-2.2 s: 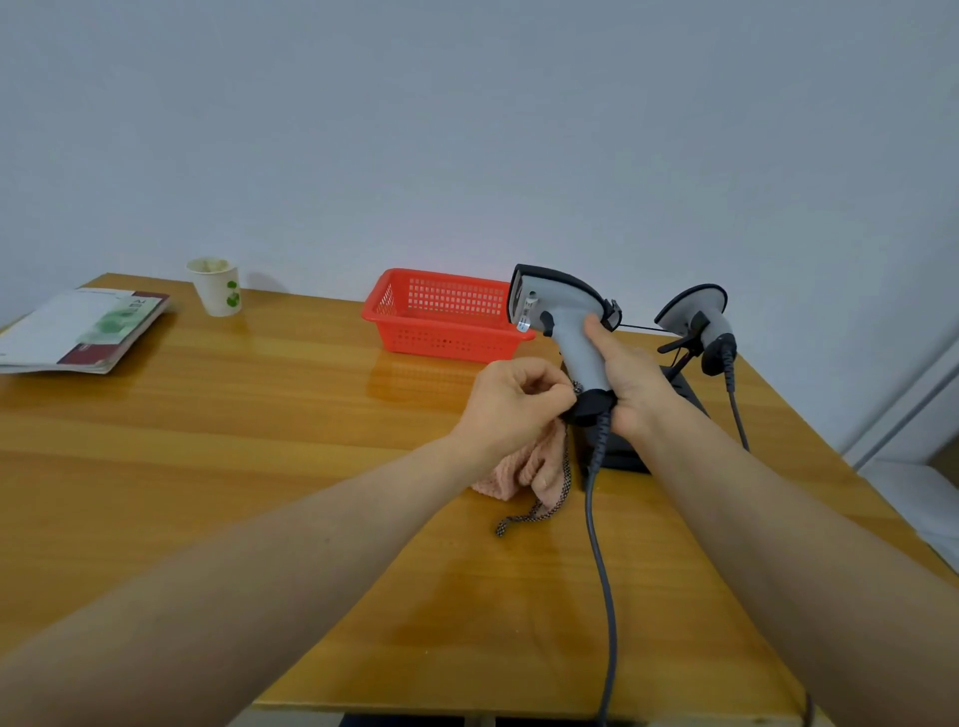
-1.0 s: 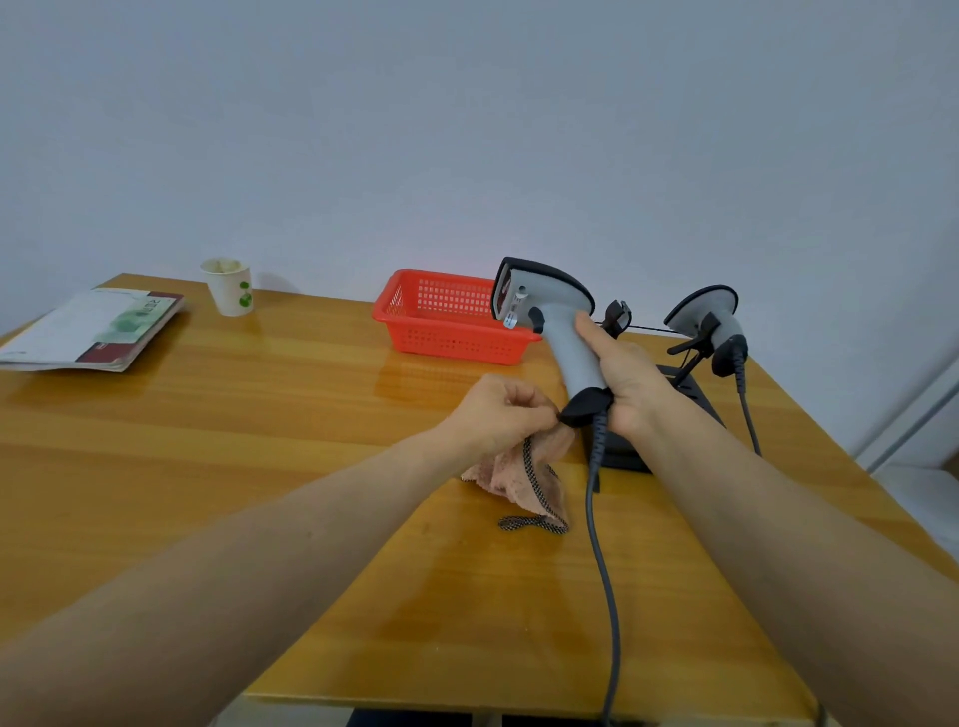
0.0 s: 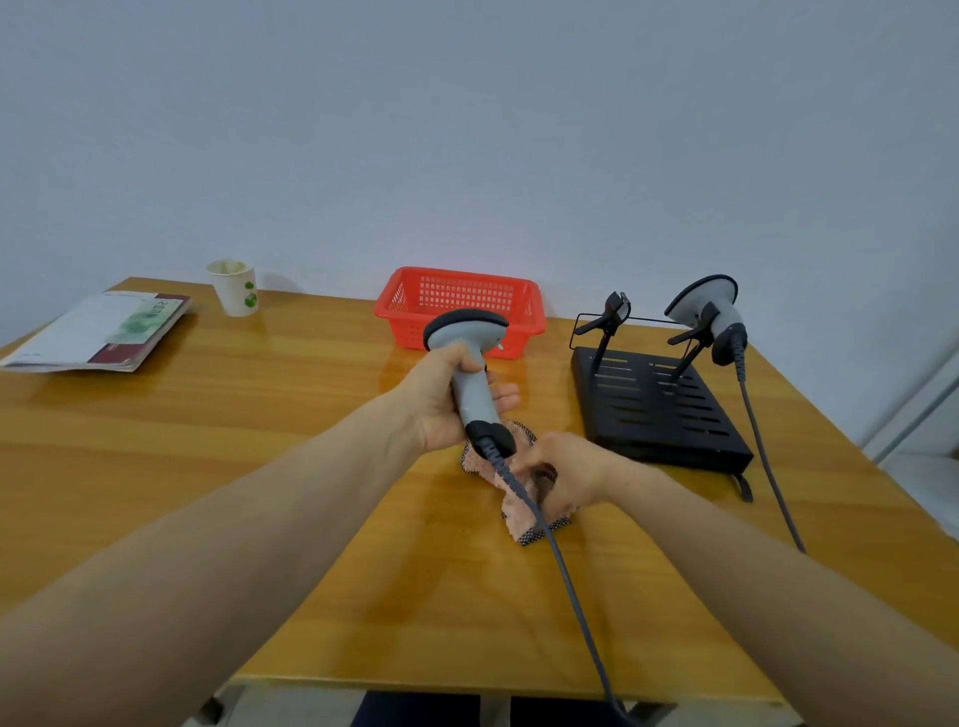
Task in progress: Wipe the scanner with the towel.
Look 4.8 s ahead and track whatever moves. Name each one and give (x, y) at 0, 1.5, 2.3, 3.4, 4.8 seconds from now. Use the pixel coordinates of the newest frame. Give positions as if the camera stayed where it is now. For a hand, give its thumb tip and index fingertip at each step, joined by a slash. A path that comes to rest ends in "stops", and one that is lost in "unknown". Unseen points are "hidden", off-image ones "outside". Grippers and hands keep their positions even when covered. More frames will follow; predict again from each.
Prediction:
grey barcode scanner: (472, 378) (509, 379) (518, 373) (538, 375) (490, 391)
pink towel with dark trim: (514, 487) (558, 411) (559, 366) (606, 386) (576, 428)
left hand: (483, 374)/(499, 379) (518, 344)/(531, 378) (518, 338)/(546, 370) (550, 399)/(556, 395) (462, 348)/(510, 406)
right hand: (541, 520)/(511, 477) (552, 396)/(540, 379) (555, 358)/(562, 326) (613, 362)/(620, 330) (602, 365)/(584, 351)

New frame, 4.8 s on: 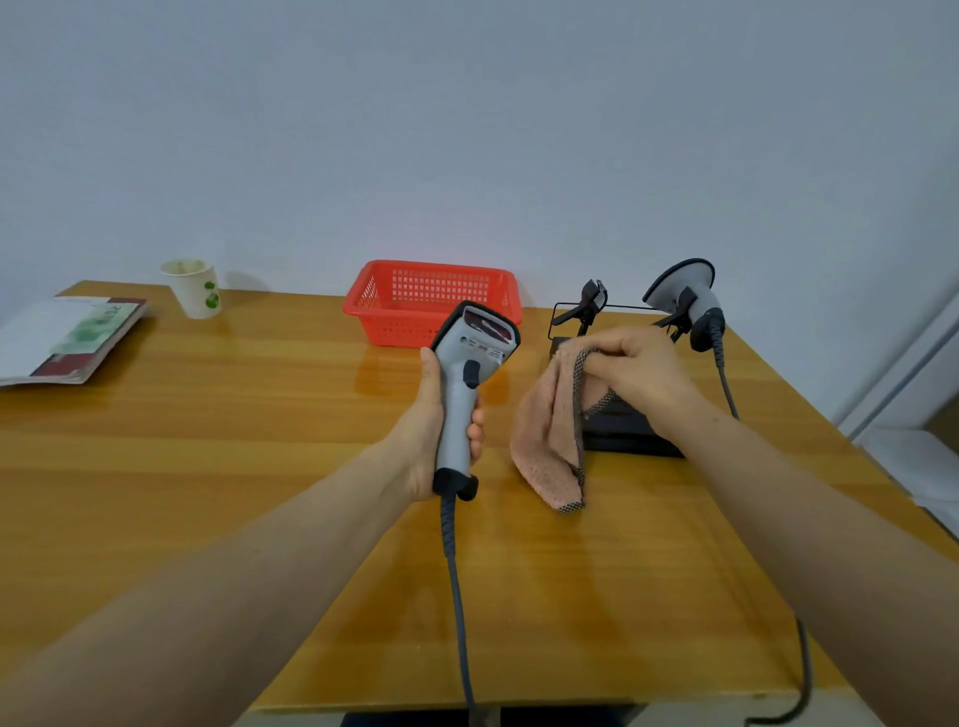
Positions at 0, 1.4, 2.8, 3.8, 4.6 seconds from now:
grey barcode scanner: (462, 390) (479, 395) (487, 401) (482, 386) (479, 383)
pink towel with dark trim: (551, 426) (547, 437) (544, 441) (558, 449) (547, 425)
left hand: (431, 346)/(484, 405) (455, 338)/(499, 414) (473, 347)/(505, 422) (459, 328)/(499, 402) (458, 326)/(498, 400)
right hand: (578, 358)/(558, 344) (557, 357)/(527, 336) (544, 343)/(522, 335) (567, 381)/(553, 364) (574, 332)/(567, 313)

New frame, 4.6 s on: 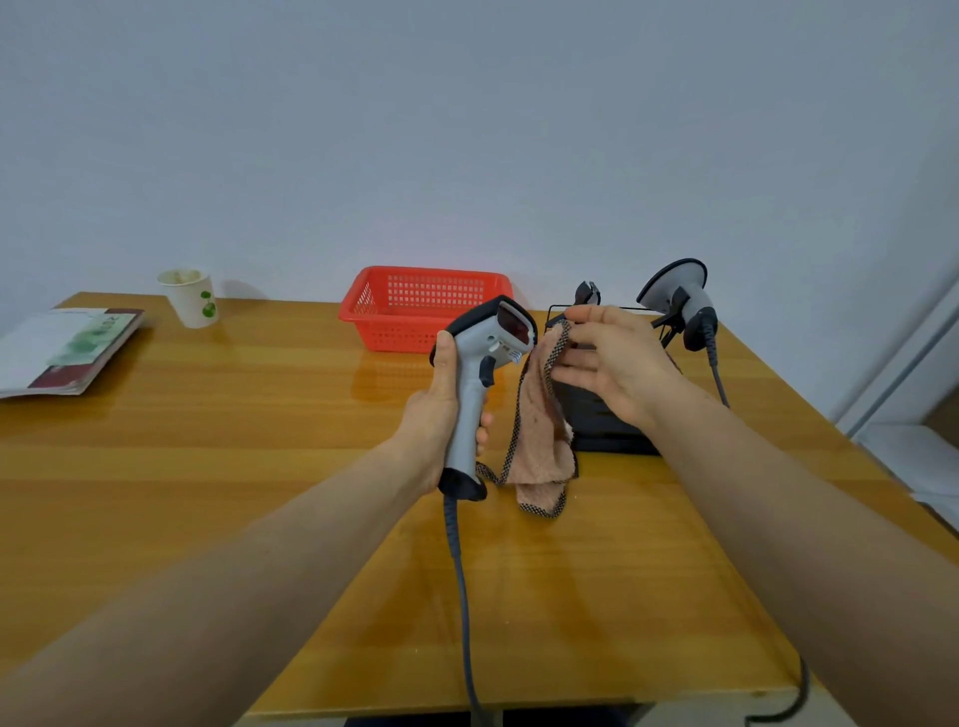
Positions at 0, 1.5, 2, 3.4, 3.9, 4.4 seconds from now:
right hand: (566, 334)/(559, 315) (554, 370)/(561, 337) (556, 343)/(544, 329) (582, 330)/(560, 328) (561, 321)/(550, 313) (553, 336)/(533, 335)

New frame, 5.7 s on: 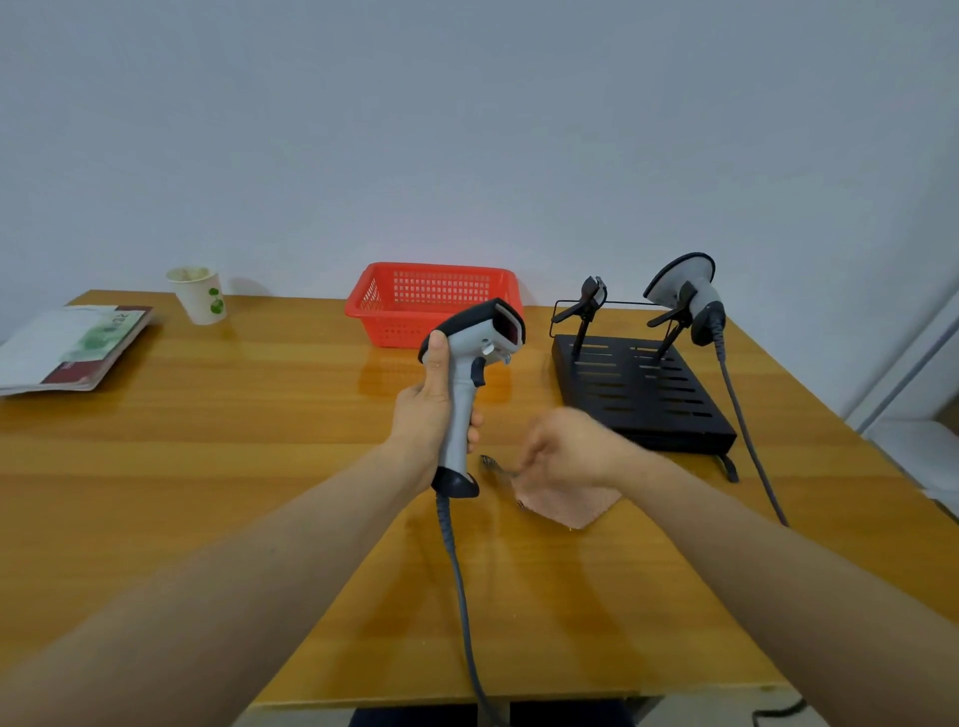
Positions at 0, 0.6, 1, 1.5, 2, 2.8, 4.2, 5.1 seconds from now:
grey barcode scanner: (463, 387) (482, 393) (489, 393) (486, 391) (490, 386) (488, 393) (486, 395) (488, 407)
pink towel with dark trim: (566, 501) (560, 415) (563, 433) (553, 437) (555, 434) (553, 429) (554, 429) (542, 437)
left hand: (441, 330)/(478, 399) (463, 331)/(502, 404) (476, 334)/(507, 407) (477, 329)/(502, 400) (476, 325)/(507, 395) (483, 335)/(491, 400) (472, 338)/(506, 415) (479, 353)/(494, 421)
right hand: (510, 476)/(511, 475) (552, 335)/(542, 322) (557, 336)/(550, 324) (559, 351)/(545, 344) (563, 340)/(549, 332) (562, 336)/(553, 340) (556, 343)/(550, 332) (540, 352)/(529, 350)

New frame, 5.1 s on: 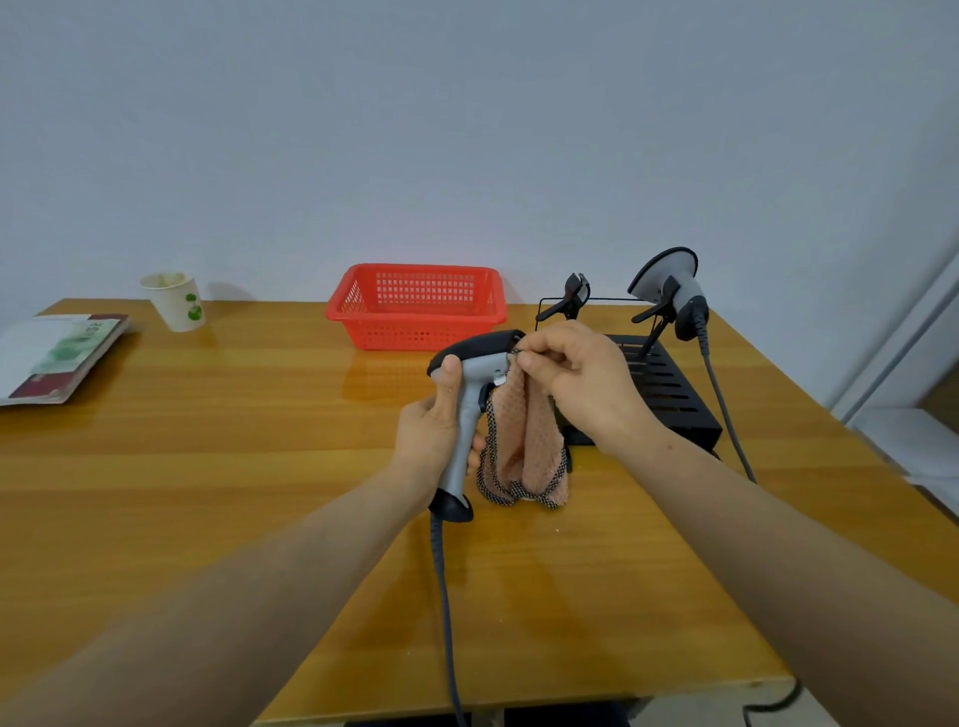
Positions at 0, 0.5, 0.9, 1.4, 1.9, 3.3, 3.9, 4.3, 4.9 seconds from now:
grey barcode scanner: (469, 411) (472, 408) (469, 392) (482, 405) (470, 390) (438, 373) (443, 389) (470, 390) (499, 388)
pink towel with dark trim: (524, 439) (524, 438) (551, 421) (547, 429) (551, 429) (541, 451) (531, 466) (539, 406) (537, 423)
left hand: (458, 356)/(476, 424) (466, 351)/(476, 413) (453, 334)/(487, 416) (478, 342)/(500, 422) (460, 327)/(488, 403) (404, 323)/(462, 388) (438, 384)/(465, 384) (498, 394)/(490, 381) (517, 394)/(526, 379)
right hand: (521, 353)/(509, 352) (533, 345)/(528, 342) (552, 322)/(544, 321) (529, 324)/(530, 324) (541, 331)/(540, 326) (576, 365)/(569, 374) (529, 448)/(521, 445) (568, 351)/(556, 342) (521, 357)/(518, 352)

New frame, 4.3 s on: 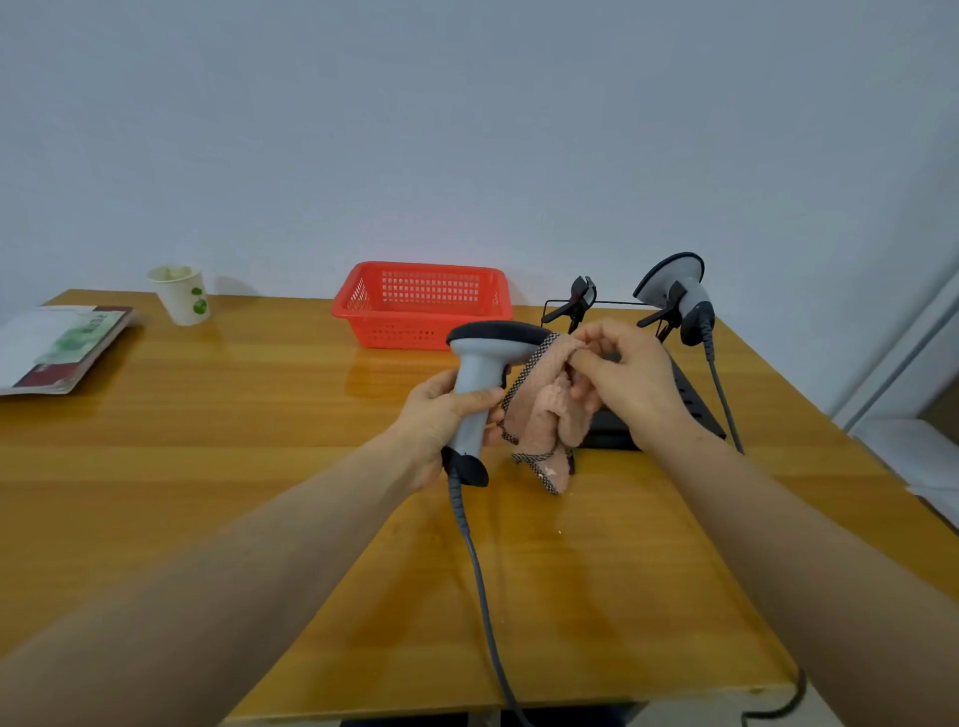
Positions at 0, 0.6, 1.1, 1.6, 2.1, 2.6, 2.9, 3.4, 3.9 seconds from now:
grey barcode scanner: (477, 390) (506, 388) (494, 382) (488, 382) (493, 384) (475, 392) (474, 387) (486, 383) (484, 386)
pink towel with dark trim: (545, 408) (543, 424) (521, 466) (515, 466) (523, 475) (525, 480) (521, 487) (521, 490) (532, 483)
left hand: (505, 395)/(497, 381) (524, 395)/(533, 380) (496, 351)/(527, 380) (494, 361)/(503, 374) (530, 354)/(497, 378) (508, 359)/(477, 385) (506, 354)/(479, 379) (496, 341)/(498, 374) (498, 343)/(498, 380)
right hand: (576, 353)/(564, 344) (529, 358)/(526, 353) (476, 412)/(480, 410) (505, 444)/(507, 440) (510, 417)/(506, 406) (534, 432)/(520, 426) (513, 451)/(500, 444) (542, 450)/(526, 445) (544, 431)/(540, 431)

